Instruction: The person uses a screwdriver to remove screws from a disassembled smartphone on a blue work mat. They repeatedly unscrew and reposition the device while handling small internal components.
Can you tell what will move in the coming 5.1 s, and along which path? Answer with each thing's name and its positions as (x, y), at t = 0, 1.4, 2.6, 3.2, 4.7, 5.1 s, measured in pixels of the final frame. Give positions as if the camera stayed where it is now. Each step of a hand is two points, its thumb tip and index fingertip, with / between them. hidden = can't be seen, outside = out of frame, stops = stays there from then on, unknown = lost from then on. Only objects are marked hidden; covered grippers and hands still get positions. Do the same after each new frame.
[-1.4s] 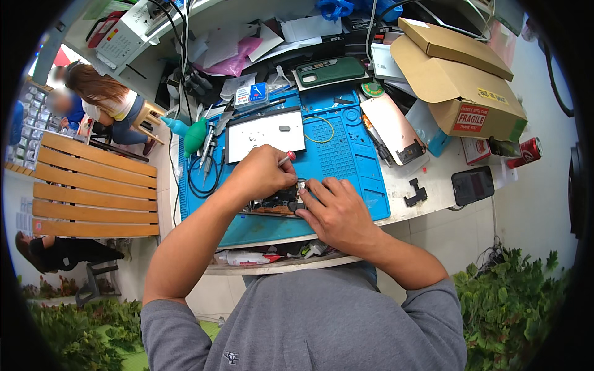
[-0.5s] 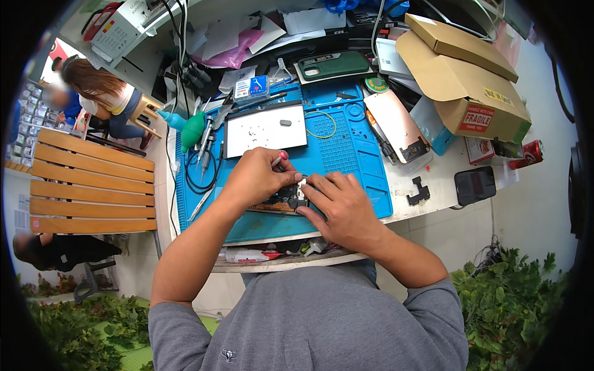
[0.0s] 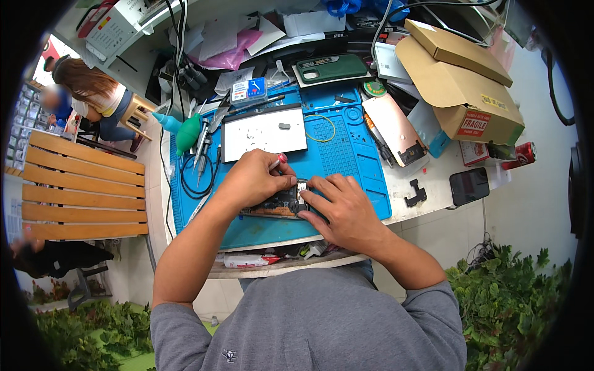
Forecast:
silver precision screwdriver with red cap: (275, 164) (272, 164) (272, 162) (276, 201) (282, 238) (290, 242)
left hand: (291, 183)/(288, 179) (292, 180)/(287, 180) (288, 181)/(284, 181) (292, 202)/(296, 188) (294, 234)/(296, 214) (289, 237)/(299, 219)
right hand: (305, 215)/(306, 196) (303, 216)/(298, 192) (303, 216)/(300, 193) (303, 178)/(303, 174) stops

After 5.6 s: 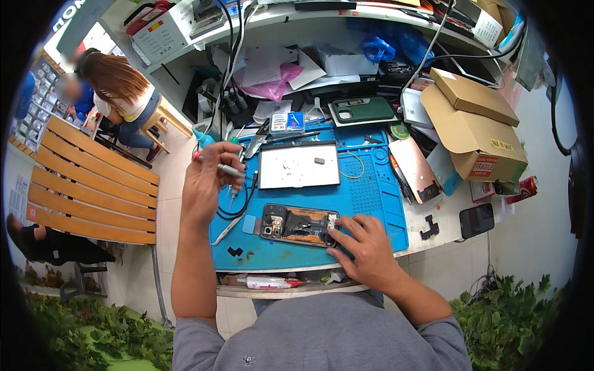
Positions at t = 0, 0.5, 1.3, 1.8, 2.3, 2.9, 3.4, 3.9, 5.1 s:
silver precision screwdriver with red cap: (226, 169) (261, 158) (305, 184) (303, 183) (311, 186) (312, 186) (312, 190) (314, 193) hidden
opened smartphone with exposed internals: (300, 225) (300, 226) (306, 226) (305, 226) (307, 226) (308, 227) (309, 228) (310, 228) (306, 236)
left hand: (227, 155)/(236, 149) (268, 160)/(242, 124) (318, 190)/(293, 153) (315, 187)/(290, 150) (324, 192)/(303, 155) (323, 195)/(304, 158) (321, 199)/(305, 164) (325, 204)/(306, 165) (338, 210)/(358, 195)
right hand: (332, 250)/(332, 234) (333, 252)/(332, 241) (331, 251)/(331, 241) (330, 251)/(331, 242) (331, 253)/(331, 243) (329, 252)/(330, 242) (330, 252)/(331, 239) (329, 253)/(331, 239) (331, 252)/(333, 247)

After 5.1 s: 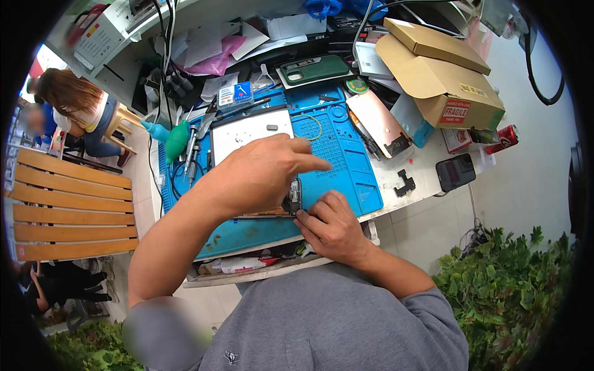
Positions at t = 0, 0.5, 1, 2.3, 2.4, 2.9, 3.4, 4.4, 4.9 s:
silver precision screwdriver with red cap: hidden hidden (173, 169) (236, 125) (237, 126) (263, 168) (265, 176) (267, 179) (267, 181)
opened smartphone with exposed internals: (271, 210) (265, 206) (263, 195) (257, 197) (257, 197) (268, 197) stops
left hand: (297, 176)/(316, 156) (299, 177)/(326, 164) (192, 176)/(173, 129) (246, 131)/(225, 95) (246, 133)/(226, 97) (278, 175)/(246, 135) (278, 182)/(252, 145) (279, 186)/(257, 149) (281, 188)/(257, 150)
right hand: (301, 223)/(301, 216) (301, 220)/(304, 202) (303, 210)/(299, 168) (301, 211)/(300, 199) (302, 212)/(302, 202) (304, 212)/(303, 206) (304, 214)/(300, 206) stops

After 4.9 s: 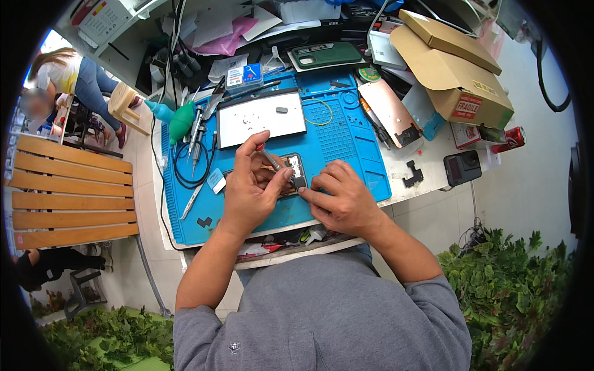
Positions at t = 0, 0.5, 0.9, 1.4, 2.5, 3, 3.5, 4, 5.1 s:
silver precision screwdriver with red cap: (275, 164) (280, 196) hidden hidden (227, 117) (240, 105) (271, 154) (273, 157) (273, 162)
left hand: (288, 173)/(265, 133) (292, 192)/(294, 179) (300, 192)/(306, 174) (295, 190)/(312, 175) (245, 122)/(234, 108) (253, 111)/(239, 95) (285, 158)/(258, 123) (287, 160)/(262, 128) (288, 167)/(261, 132)

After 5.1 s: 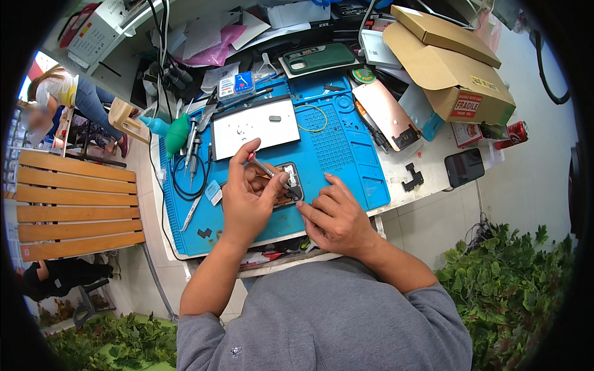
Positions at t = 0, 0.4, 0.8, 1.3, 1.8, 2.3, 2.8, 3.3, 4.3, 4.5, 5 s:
silver precision screwdriver with red cap: (268, 172) (277, 186) (289, 192) hidden hidden hidden (218, 127) (223, 125) (270, 160) stops
opened smartphone with exposed internals: (270, 190) (265, 190) (260, 189) (284, 166) (259, 177) (234, 187) (262, 191) (262, 191) (272, 191) stops
left hand: (284, 176)/(255, 142) (293, 190)/(270, 158) (302, 195)/(290, 173) (297, 200)/(303, 193) (290, 203)/(320, 182) (303, 199)/(327, 177) (233, 132)/(206, 96) (236, 128)/(206, 93) (283, 166)/(252, 124) stops
right hand: (307, 218)/(301, 207) (307, 218)/(300, 206) (308, 218)/(300, 205) (308, 216)/(301, 204) (311, 216)/(301, 203) (311, 217)/(304, 207) (311, 216)/(302, 203) (311, 214)/(303, 203) (306, 213)/(305, 191) stops

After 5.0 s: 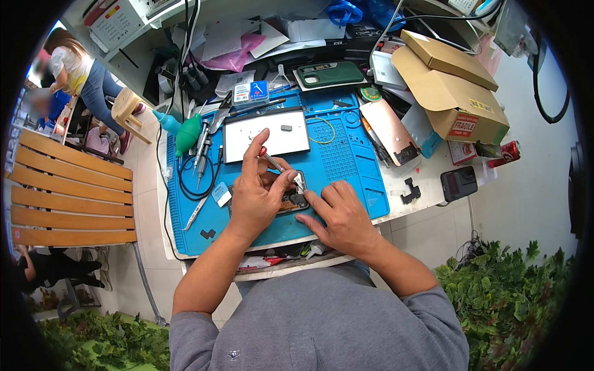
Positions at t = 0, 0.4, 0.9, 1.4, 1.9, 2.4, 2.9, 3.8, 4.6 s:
silver precision screwdriver with red cap: (279, 168) (280, 168) (301, 184) hidden hidden hidden hidden hidden (295, 174)
opened smartphone with exposed internals: (278, 198) (276, 197) (267, 193) (299, 204) (298, 202) (296, 205) (294, 206) (298, 204) (280, 202)
left hand: (291, 175)/(264, 131) (293, 177)/(267, 133) (309, 190)/(310, 159) (300, 189)/(309, 179) (303, 188)/(318, 170) (306, 192)/(320, 179) (300, 184)/(312, 178) (305, 193)/(318, 185) (301, 181)/(309, 155)

